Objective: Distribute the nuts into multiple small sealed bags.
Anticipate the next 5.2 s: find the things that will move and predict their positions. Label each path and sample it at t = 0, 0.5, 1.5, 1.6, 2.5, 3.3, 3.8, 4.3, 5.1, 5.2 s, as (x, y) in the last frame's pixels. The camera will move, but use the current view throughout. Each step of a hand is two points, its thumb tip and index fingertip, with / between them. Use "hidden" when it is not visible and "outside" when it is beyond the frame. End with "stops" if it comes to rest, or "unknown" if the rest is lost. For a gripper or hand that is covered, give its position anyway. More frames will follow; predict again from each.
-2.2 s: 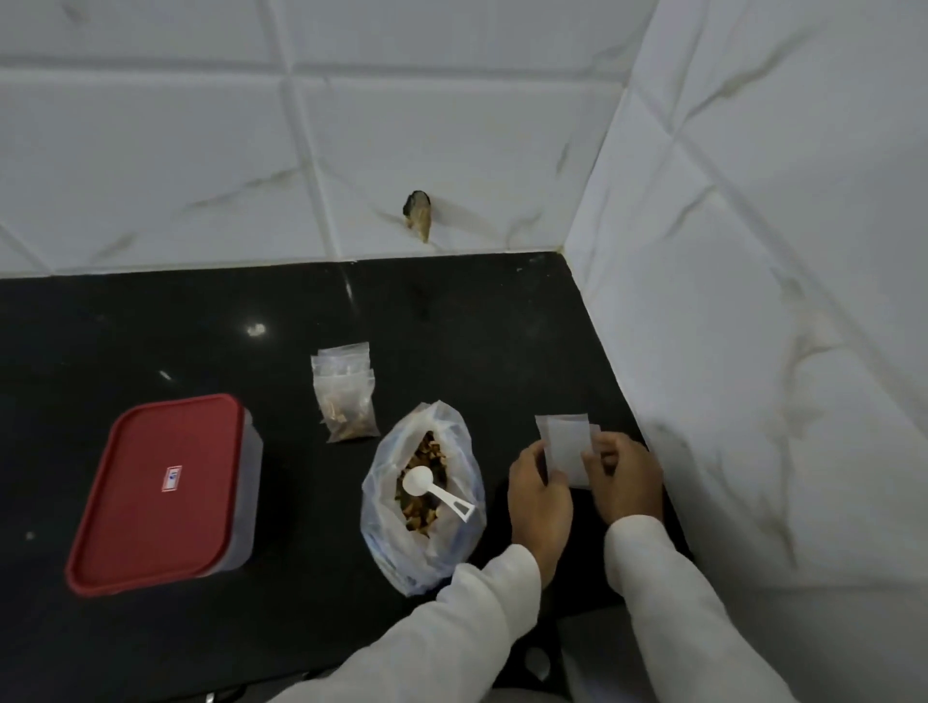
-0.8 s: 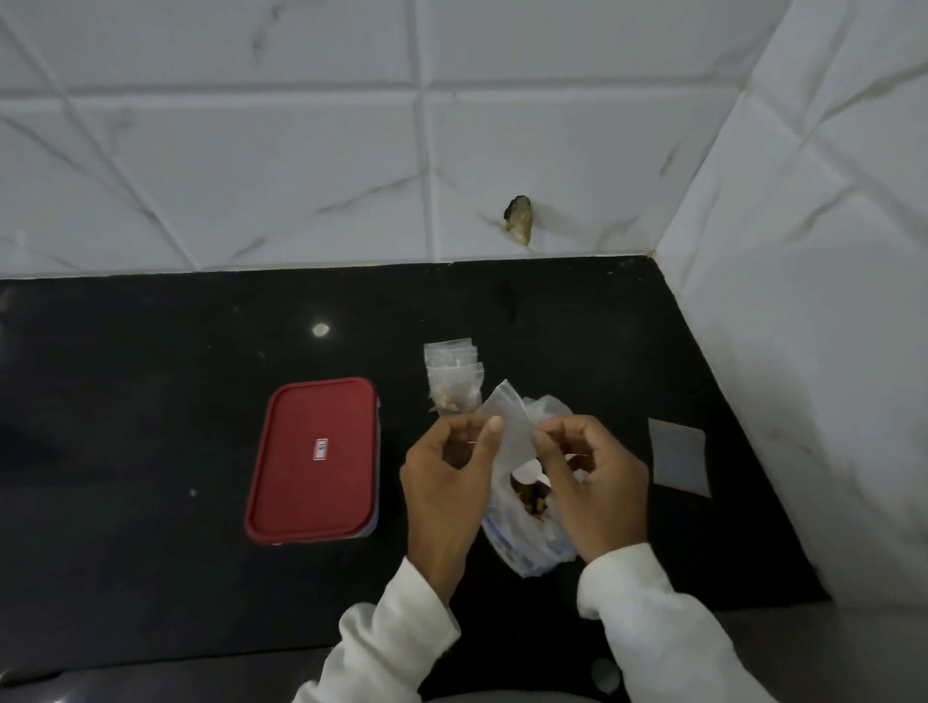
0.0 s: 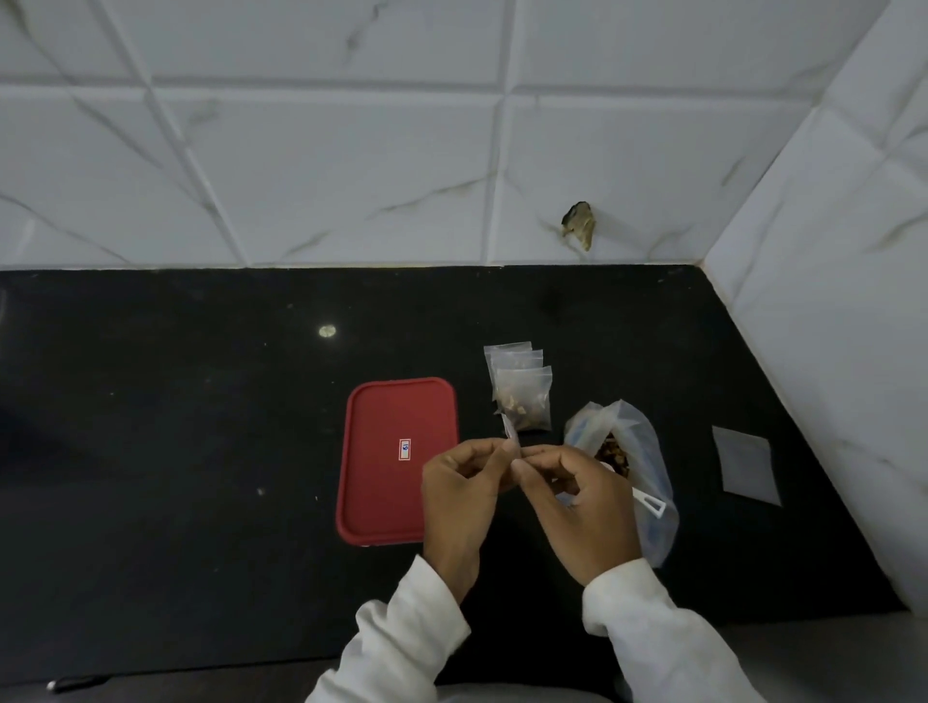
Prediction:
small clear zip bag: (510, 438) (532, 443) (602, 423) (605, 419) (537, 446) (550, 470) (548, 469) (548, 478) (559, 470) (560, 469)
white plastic measuring scoop: (642, 499) (642, 499) (642, 499) (642, 499) (625, 482) (614, 457) (613, 448) (629, 474) (608, 509) (610, 508)
left hand: (508, 445)/(518, 444) (536, 440)/(545, 440) (575, 423)/(572, 435) (560, 403)/(557, 407) (520, 425)/(554, 432) (528, 449)/(565, 456) (526, 450)/(556, 454) stops
right hand: (518, 465)/(518, 464) (546, 451)/(542, 451) (609, 434)/(619, 422) (618, 426)/(629, 415) (641, 482)/(641, 483) (611, 488)/(603, 455) (621, 482)/(607, 451) (641, 496)/(625, 471) (613, 510)/(594, 505) (616, 507)/(597, 504)

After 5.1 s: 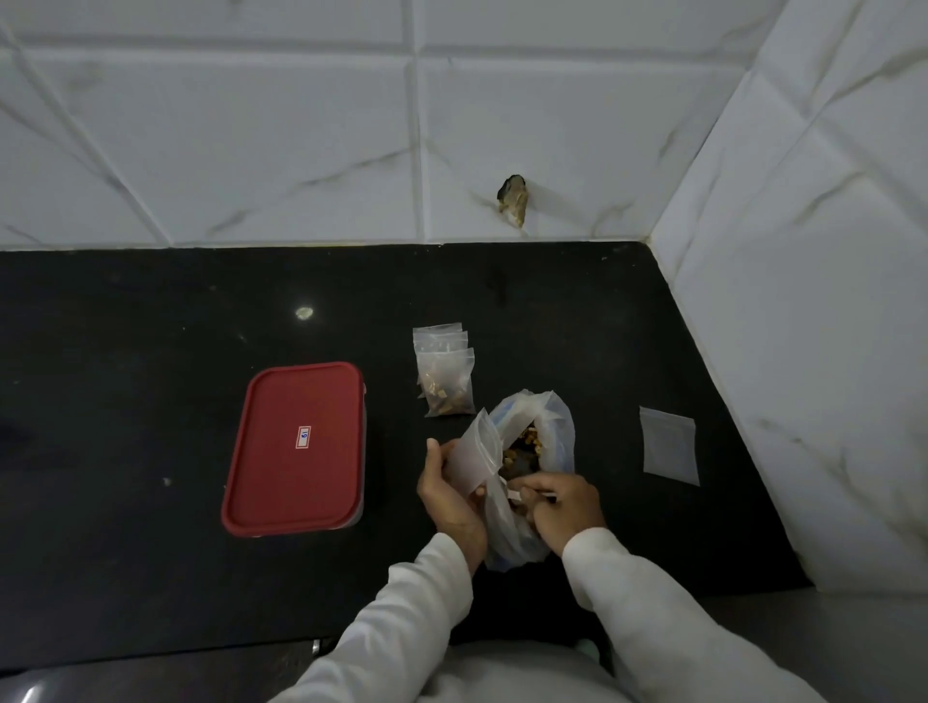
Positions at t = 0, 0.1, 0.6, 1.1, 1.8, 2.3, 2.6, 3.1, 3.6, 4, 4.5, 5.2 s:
small clear zip bag: (473, 454) (473, 453) (459, 447) (469, 444) (476, 427) (457, 428) (461, 425) (456, 434) (463, 451) (463, 449) (460, 448) (463, 436)
white plastic measuring scoop: (512, 493) (514, 492) (548, 470) (526, 429) (497, 420) (466, 411) (474, 402) (543, 460) (514, 455) (508, 484) (526, 476) (501, 418)
left hand: (434, 437)/(469, 439) (434, 437)/(468, 438) (425, 431)/(459, 434) (436, 427)/(462, 431) (434, 407)/(470, 407) (428, 408)/(466, 408) (432, 410)/(466, 407) (435, 425)/(462, 424) (439, 437)/(469, 443) (439, 438)/(469, 437) (440, 431)/(471, 433) (439, 418)/(465, 417)
right hand: (523, 493)/(504, 488) (527, 491)/(508, 487) (570, 477)/(552, 472) (555, 438)/(535, 424) (518, 423)/(497, 406) (511, 490)/(481, 445) (520, 426)/(482, 398) (550, 473)/(539, 457) (538, 485)/(512, 459) (524, 487)/(501, 490) (546, 477)/(529, 473) (523, 422)/(503, 407)

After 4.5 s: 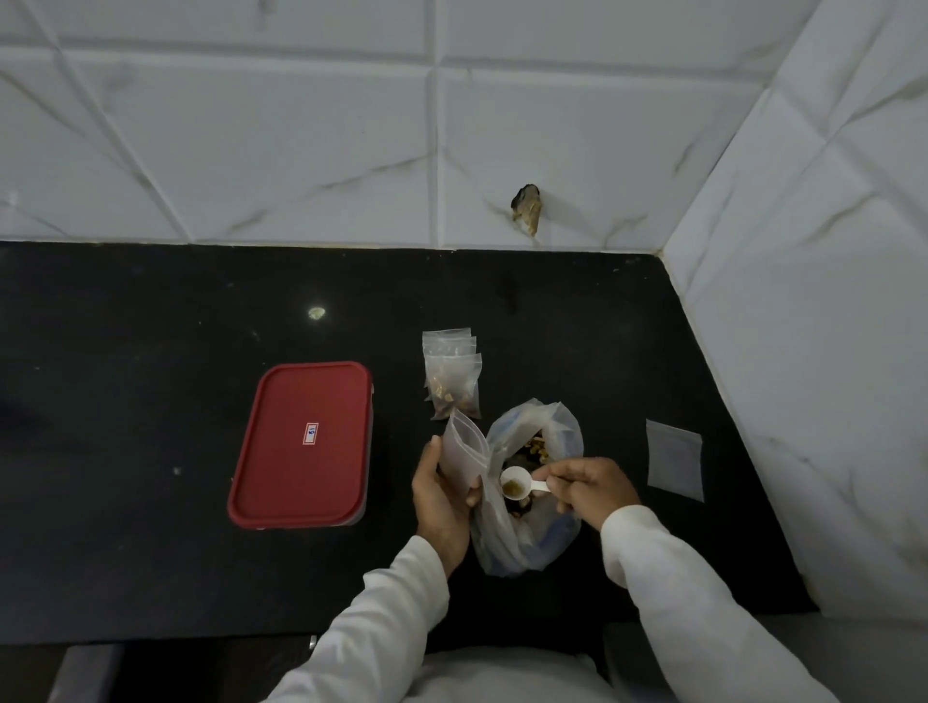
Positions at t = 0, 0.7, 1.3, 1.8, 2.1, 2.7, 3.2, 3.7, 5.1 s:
small clear zip bag: (464, 452) (468, 441) (455, 440) (459, 445) (460, 465) (480, 473) (474, 465) (474, 454) (474, 441)
white plastic measuring scoop: (529, 484) (506, 424) (473, 422) (556, 449) (537, 482) (526, 512) (527, 499) (561, 466) (494, 430)
left hand: (445, 435)/(476, 438) (445, 422)/(471, 422) (437, 414)/(473, 419) (438, 422)/(472, 423) (438, 442)/(474, 448) (454, 460)/(478, 470) (447, 454)/(475, 467) (453, 435)/(473, 449) (454, 418)/(492, 425)
right hand: (549, 486)/(532, 481) (527, 428)/(509, 413) (508, 520)/(496, 461) (575, 463)/(561, 446) (555, 503)/(540, 478) (540, 502)/(519, 506) (546, 489)/(525, 492) (586, 473)/(566, 464) (527, 477)/(506, 438)

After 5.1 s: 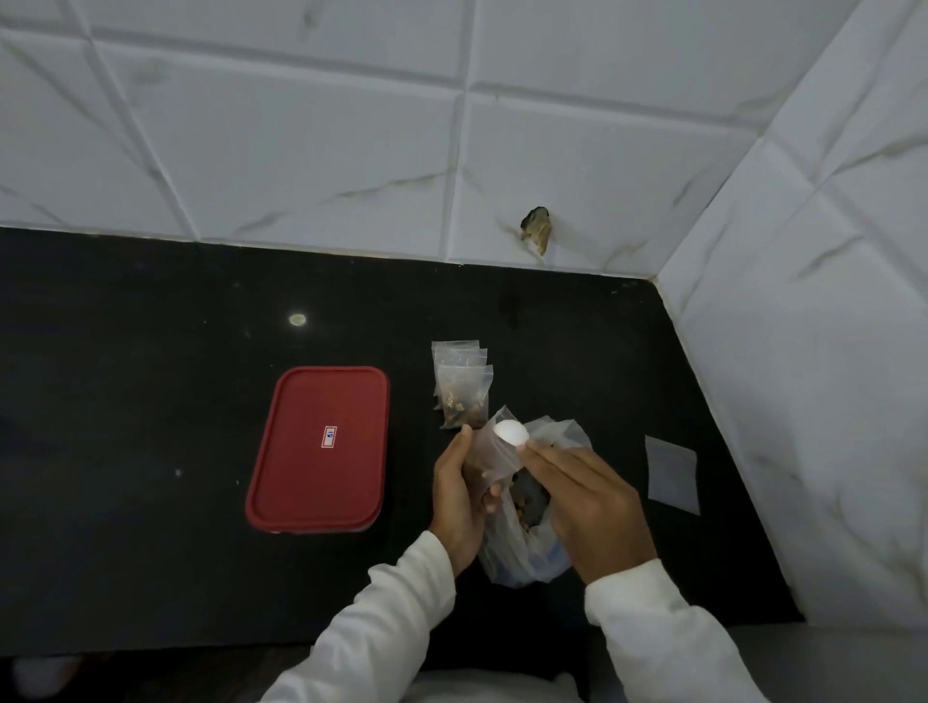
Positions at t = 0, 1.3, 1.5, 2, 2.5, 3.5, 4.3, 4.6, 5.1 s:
small clear zip bag: (493, 449) (486, 447) (491, 453) (499, 458) (495, 457) (476, 414) stops
white plastic measuring scoop: (518, 438) (561, 510) stops
left hand: (474, 426)/(510, 434) (472, 438)/(473, 440) (481, 432)/(486, 431) (503, 432)/(506, 432) (485, 434)/(498, 434) (454, 395)/(464, 400) (570, 400)/(574, 378) (689, 471)/(684, 453) (687, 480)/(662, 463)
right hand: (549, 485)/(530, 446) (511, 439)/(509, 438) (513, 431)/(511, 433) (517, 429)/(509, 434) (514, 428)/(511, 433) (493, 396)/(493, 396) (635, 405)/(630, 397) (707, 473)/(706, 464) (682, 493)/(696, 474)

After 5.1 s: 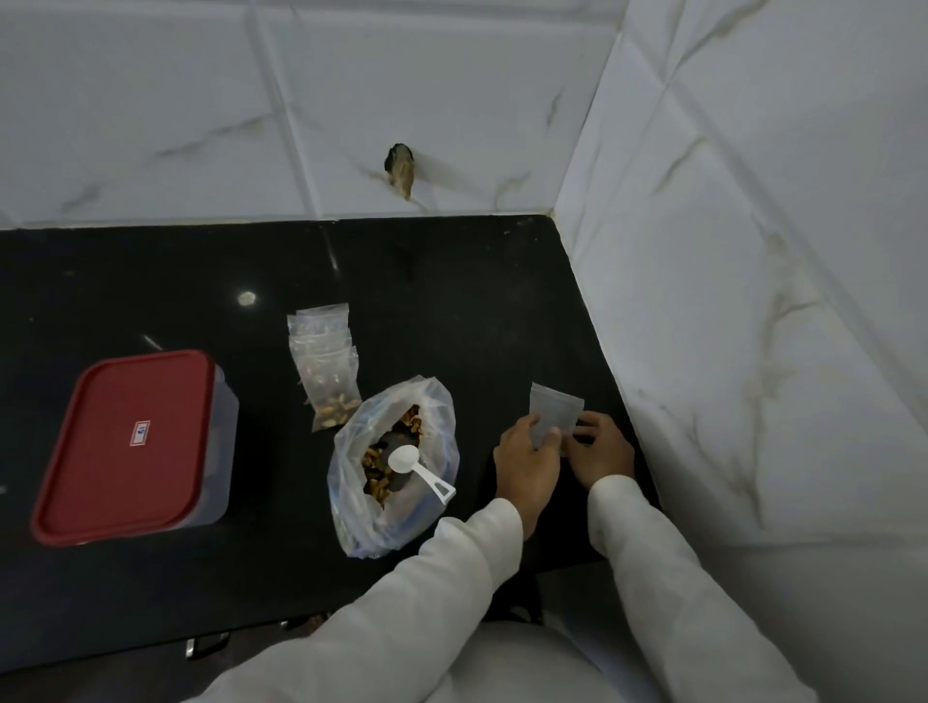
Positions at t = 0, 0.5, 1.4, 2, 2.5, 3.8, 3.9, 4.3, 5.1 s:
small clear zip bag: (554, 416) (480, 373) (208, 452) (225, 465) (276, 439) (285, 421) (286, 426) (293, 458) (323, 467)
white plastic measuring scoop: (416, 467) (416, 467) (416, 467) hidden hidden (408, 463) (411, 464) (415, 468) (382, 488)
left hand: (553, 424)/(538, 410) (447, 352)/(448, 353) (240, 421)/(249, 432) (264, 424)/(256, 432) (281, 433)/(268, 423) (280, 396)/(329, 401) (280, 405)/(324, 411) (283, 433)/(333, 441) (299, 437)/(343, 449)
right hand: (560, 437)/(578, 415) (482, 402)/(495, 398) (215, 453)/(217, 455) (260, 443)/(256, 458) (311, 430)/(310, 411) (405, 472)/(414, 470) (405, 474)/(415, 463) (417, 483)/(426, 476) (384, 487)/(373, 487)

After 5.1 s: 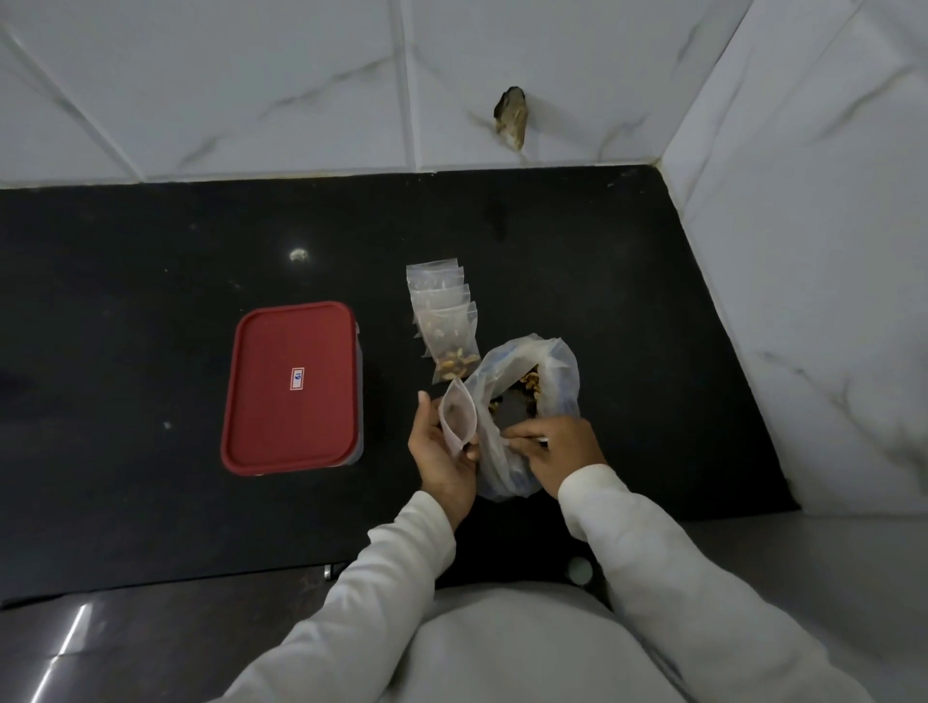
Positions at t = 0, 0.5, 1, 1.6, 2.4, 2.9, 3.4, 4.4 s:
small clear zip bag: (458, 417) (459, 404) (465, 397) (466, 384) (446, 394) (460, 407) (452, 408) (464, 402)
white plastic measuring scoop: (508, 441) (527, 419) (523, 375) (473, 368) (537, 397) (501, 407) (510, 436) (514, 389)
left hand: (431, 389)/(471, 402) (429, 379)/(469, 384) (429, 372)/(469, 376) (431, 353)/(472, 363) (420, 371)/(461, 380) (425, 385)/(469, 390) (423, 385)/(467, 403) (435, 379)/(464, 373)
right hand: (513, 439)/(499, 439) (550, 419)/(530, 414) (554, 376)/(535, 365) (486, 411)/(496, 387) (555, 404)/(547, 390) (531, 432)/(503, 414) (524, 427)/(503, 433) (543, 382)/(523, 381)

